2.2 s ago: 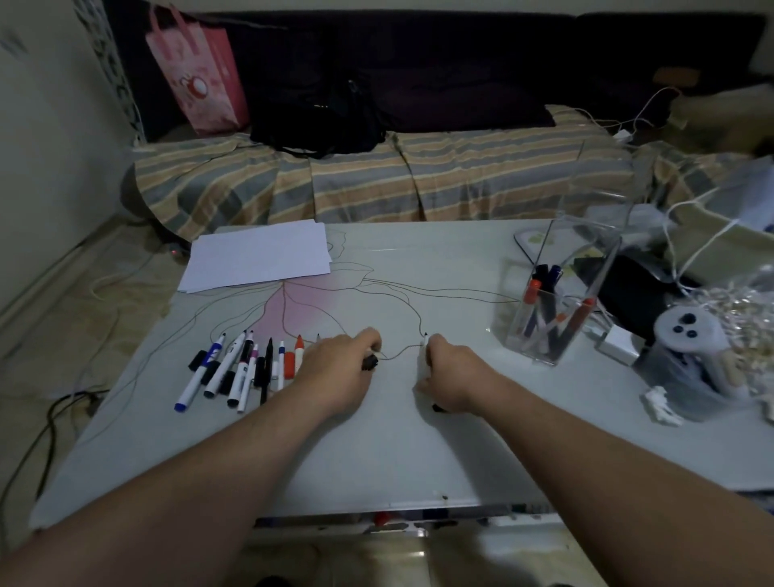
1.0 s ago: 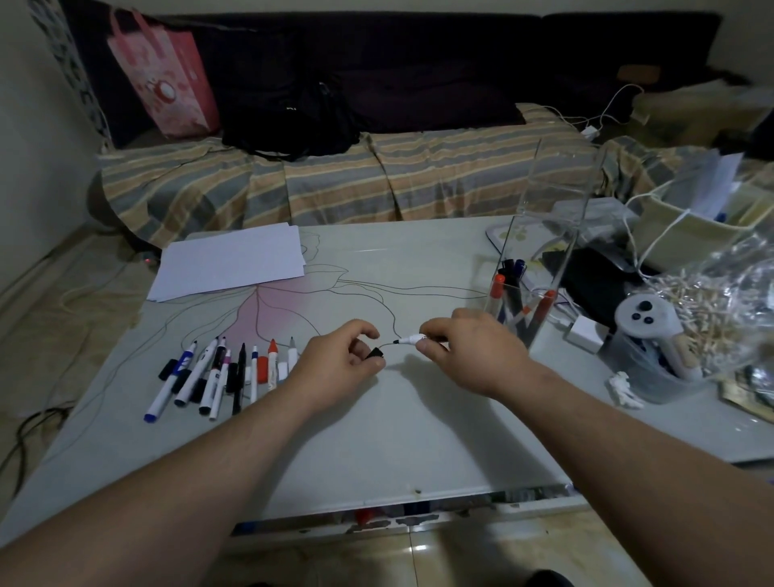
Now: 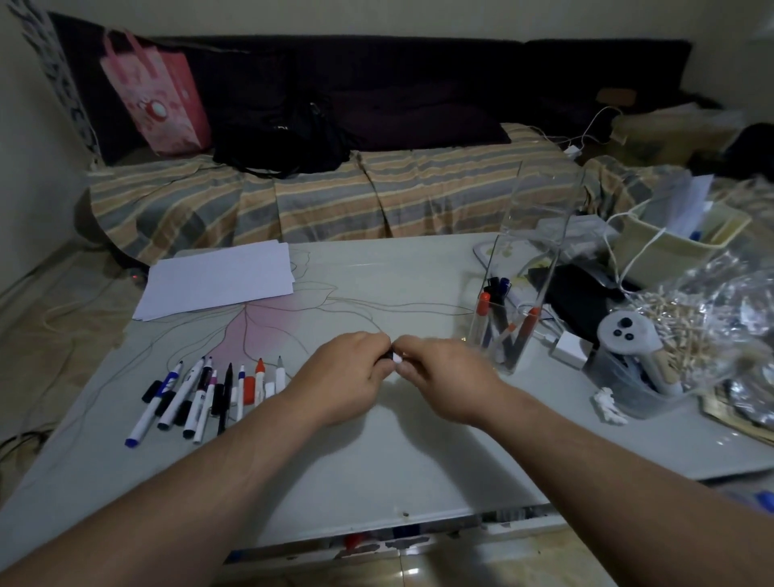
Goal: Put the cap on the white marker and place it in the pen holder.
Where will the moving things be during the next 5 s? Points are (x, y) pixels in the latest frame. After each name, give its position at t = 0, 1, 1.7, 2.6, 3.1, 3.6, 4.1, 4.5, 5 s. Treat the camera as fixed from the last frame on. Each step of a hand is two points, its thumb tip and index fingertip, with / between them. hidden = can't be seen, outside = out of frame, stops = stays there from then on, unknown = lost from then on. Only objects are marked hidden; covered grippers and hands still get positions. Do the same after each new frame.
white marker with black tip: (398, 358) (513, 333) (494, 325) stops
black marker cap: (388, 356) (517, 305) (492, 287) stops
white marker with gray tip: (281, 376) (281, 376) (281, 376) (380, 365) (382, 372) (373, 358) (389, 367) (542, 258) (528, 286)
white cap with light blue end: (270, 390) (270, 390) (270, 390) (316, 376) (345, 369) (364, 355) (371, 350) (564, 223) (540, 256)
left hand: (393, 356)/(381, 366) (471, 386)/(480, 381) (253, 368)/(259, 362) (320, 382)/(321, 378) (350, 374)/(354, 366) (363, 355)/(353, 367) (389, 340)/(390, 377) (448, 410)/(443, 411) (439, 389)/(448, 392)
right hand: (394, 361)/(394, 360) (534, 311)/(509, 293) (295, 437)/(278, 415) (412, 387)/(391, 362) (386, 367)/(404, 371) (372, 356)/(389, 354) (390, 374)/(395, 368) (546, 252)/(567, 213) (531, 316)/(503, 279)

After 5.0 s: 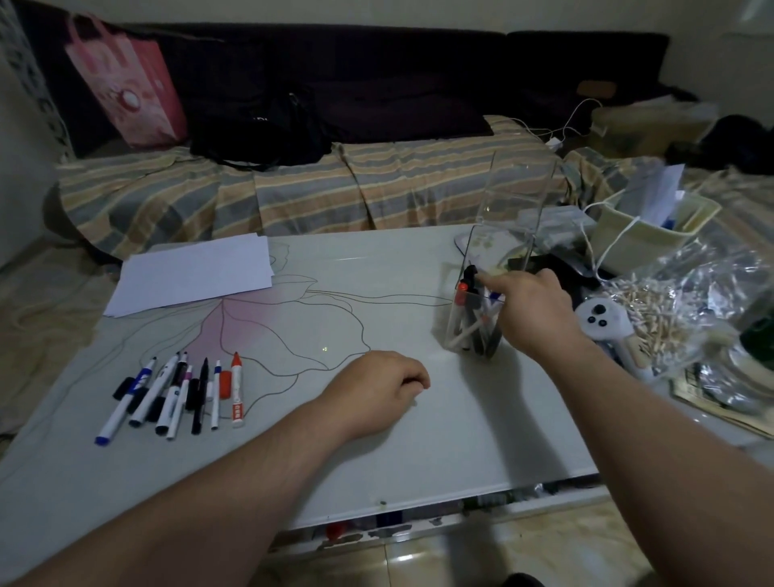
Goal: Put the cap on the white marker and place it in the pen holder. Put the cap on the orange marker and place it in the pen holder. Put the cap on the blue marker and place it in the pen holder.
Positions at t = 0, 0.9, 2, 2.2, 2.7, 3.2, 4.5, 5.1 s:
white marker with gray tip: (502, 272) (487, 312) stops
white cap with light blue end: (513, 243) (483, 292) stops
orange marker: (237, 390) (222, 381) (363, 333) (364, 336) (358, 339) (483, 252) (495, 320) (495, 320)
orange marker cap: (225, 384) (222, 388) (325, 334) (351, 337) (353, 339) (496, 224) (498, 292) (498, 292)
thin white marker with blue band: (216, 395) (216, 395) (216, 395) (216, 395) (216, 395) (216, 395) (201, 417) (245, 364)
left hand: (416, 378)/(425, 381) (221, 365)/(217, 363) (315, 336)/(336, 330) (340, 335)/(358, 332) (363, 341)/(346, 349) (393, 328)/(394, 306) (211, 371)/(237, 355) (213, 385)/(210, 374)
right hand: (507, 304)/(480, 268) (247, 418)/(247, 407) (372, 333)/(381, 341) (366, 337)/(381, 342) (358, 337)/(364, 334) (479, 243)/(511, 190) (294, 388)/(280, 376) (272, 400)/(268, 393)

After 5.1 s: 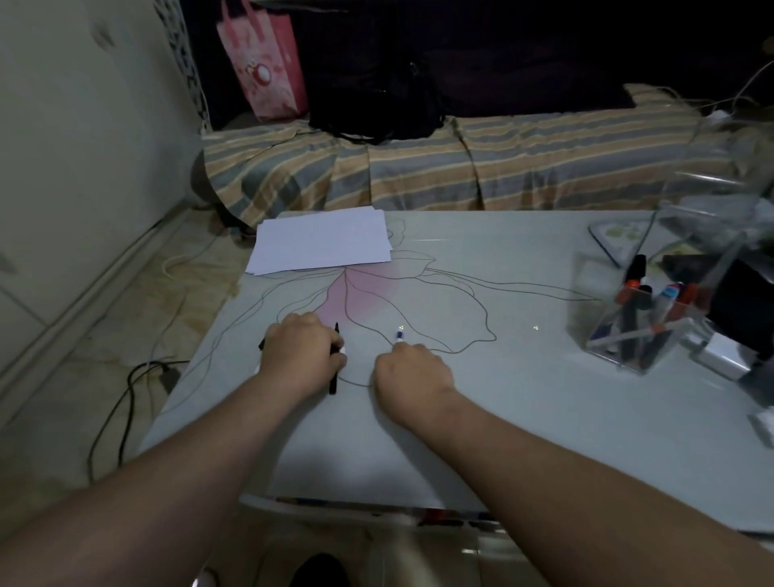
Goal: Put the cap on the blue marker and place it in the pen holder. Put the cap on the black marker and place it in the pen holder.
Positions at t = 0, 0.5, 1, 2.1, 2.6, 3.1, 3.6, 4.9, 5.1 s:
thin white marker with blue band: (400, 338) (466, 352) (500, 342) (497, 325) (665, 268) (685, 322) (683, 311) hidden hidden
small white pen cap: (341, 350) (367, 360) (447, 336) (485, 323) (685, 222) (686, 263) (686, 298) hidden hidden
slim all-black marker: (334, 363) (334, 363) (334, 363) (334, 363) (334, 363) (334, 363) (334, 363) (471, 361) (508, 355)
slim black pen cap: (332, 358) (332, 358) (332, 358) (332, 358) (332, 358) (332, 358) (332, 358) (402, 346) (428, 333)
left hand: (345, 351)/(341, 340) (359, 364)/(364, 357) (437, 346)/(446, 340) (473, 318)/(475, 324) (561, 322)/(552, 336) (605, 376)/(601, 383) (504, 350)/(524, 351) (392, 349)/(407, 348) (415, 337)/(435, 335)
right hand: (403, 375)/(395, 367) (490, 382)/(478, 362) (488, 335)/(491, 337) (489, 321)/(494, 323) (651, 251)/(649, 244) (705, 289)/(698, 286) (585, 316)/(557, 298) (496, 400)/(476, 367) (542, 380)/(515, 365)

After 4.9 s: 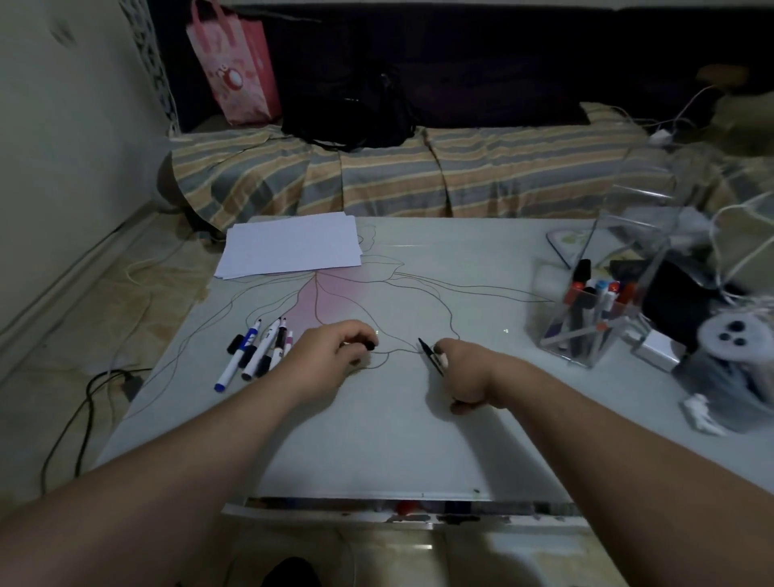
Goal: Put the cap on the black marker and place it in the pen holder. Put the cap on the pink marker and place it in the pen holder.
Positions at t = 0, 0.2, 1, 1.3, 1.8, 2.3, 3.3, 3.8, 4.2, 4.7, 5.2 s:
slim all-black marker: (433, 358) (468, 352) (468, 330) (456, 332) (480, 329) (657, 251) (586, 327) hidden hidden hidden hidden
slim black pen cap: (368, 345) (391, 332) (428, 332) (441, 331) (467, 304) (692, 220) hidden hidden hidden hidden hidden
thin white marker with pink band: (287, 345) (287, 345) (287, 345) (287, 345) (287, 345) (287, 345) (287, 345) (287, 345) (316, 360) (352, 379) (429, 336)
small white pen cap: hidden hidden (310, 355) (310, 355) (310, 355) (310, 355) (310, 355) (310, 355) (310, 355) (349, 340) (385, 326)
left hand: (359, 349)/(373, 347) (380, 336)/(399, 334) (422, 340)/(430, 332) (438, 334)/(451, 329) (472, 309)/(470, 296) (534, 356)/(553, 357) (464, 351)/(479, 351) (278, 346)/(289, 343) (297, 359)/(308, 354) (364, 363)/(347, 344) (370, 336)/(387, 325)
right hand: (456, 395)/(440, 365) (498, 374)/(475, 361) (476, 328)/(465, 324) (456, 333)/(454, 329) (478, 331)/(460, 295) (664, 233)/(690, 211) (601, 290)/(592, 262) (373, 361)/(349, 348) (365, 369)/(343, 360) (377, 373)/(369, 362) (429, 327)/(417, 333)

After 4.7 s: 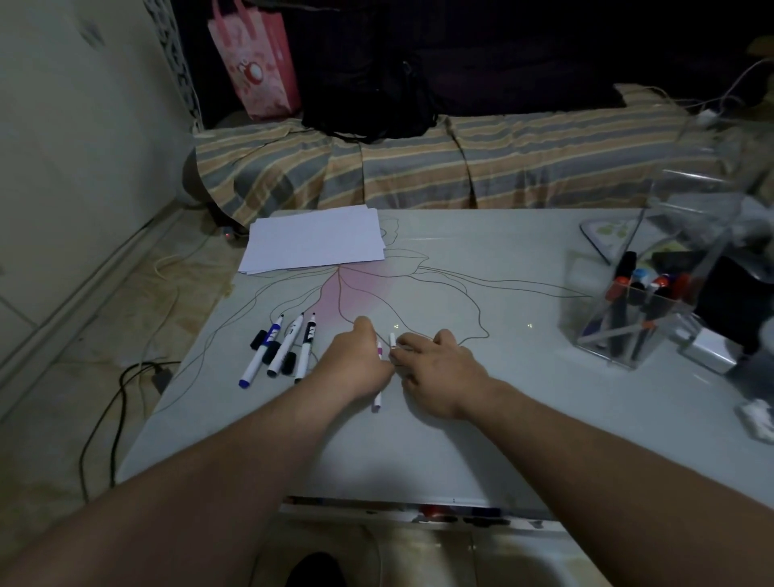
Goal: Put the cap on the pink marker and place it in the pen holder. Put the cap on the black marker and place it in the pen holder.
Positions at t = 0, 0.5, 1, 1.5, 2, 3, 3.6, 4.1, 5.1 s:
thin white marker with pink band: (379, 378) (459, 334) (494, 329) (480, 322) (469, 320) (742, 257) (706, 291) (681, 313) (681, 313)
small white pen cap: (377, 338) (414, 324) (437, 333) (468, 321) (461, 319) outside (724, 267) (692, 299) (692, 299)
white marker with black label: (306, 349) (306, 349) (306, 349) (306, 349) (306, 349) (306, 349) (306, 349) (345, 350) (419, 352)
black marker cap: (289, 362) (289, 362) (289, 362) (289, 362) (289, 362) (289, 362) (289, 362) (323, 367) (398, 378)
left hand: (390, 361)/(372, 341) (396, 333)/(414, 322) (426, 340)/(431, 336) (451, 325)/(456, 319) (454, 319)/(454, 319) (596, 370)/(588, 372) (541, 355)/(551, 360) (313, 345)/(321, 335) (400, 393)/(413, 339)
right hand: (404, 372)/(395, 360) (458, 324)/(445, 330) (489, 325)/(491, 331) (479, 318)/(483, 319) (473, 320)/(479, 322) (747, 246)/(759, 204) (650, 293)/(627, 275) (429, 352)/(405, 344) (420, 371)/(415, 372)

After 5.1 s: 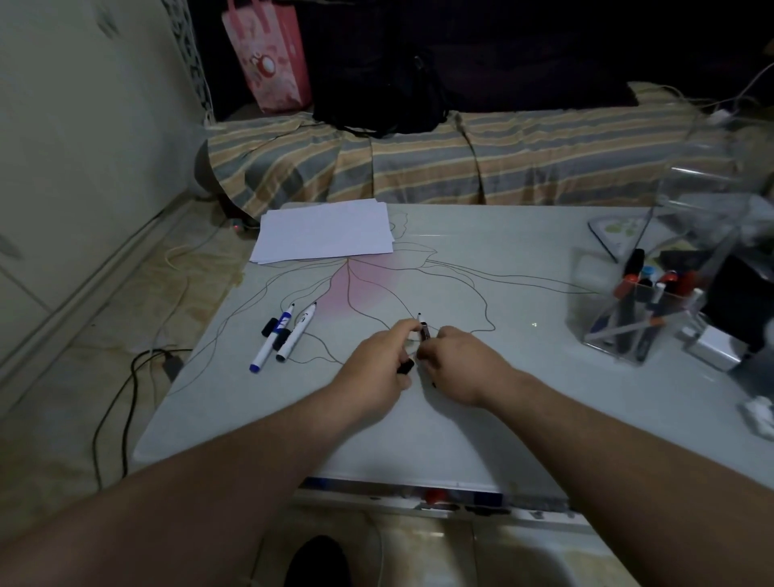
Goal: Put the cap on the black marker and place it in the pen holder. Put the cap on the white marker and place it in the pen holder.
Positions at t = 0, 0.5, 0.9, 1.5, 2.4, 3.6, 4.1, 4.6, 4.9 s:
white marker with black label: (426, 343) (480, 334) (490, 329) (490, 322) (588, 302) hidden hidden hidden hidden
black marker cap: (405, 367) (420, 351) (433, 332) (464, 320) (578, 275) (670, 282) hidden hidden hidden
white marker with black end: (296, 332) (296, 332) (296, 332) (296, 332) (296, 332) (296, 332) (310, 310) (414, 360) (444, 387)
black marker cap: (282, 339) (282, 339) (282, 339) (282, 339) (282, 339) (282, 339) (339, 351) (403, 365) (391, 371)
left hand: (407, 382)/(420, 329) (411, 363)/(425, 352) (436, 340)/(436, 327) (466, 324)/(477, 315) (550, 292)/(541, 286) (392, 313)/(408, 304) (300, 345)/(320, 327) (410, 383)/(421, 350) (404, 390)/(404, 351)
right hand: (427, 360)/(422, 362) (497, 353)/(483, 318) (493, 332)/(484, 325) (482, 325)/(482, 321) (568, 294)/(566, 300) (494, 345)/(469, 332) (438, 345)/(415, 334) (418, 369)/(409, 357) (433, 353)/(444, 363)

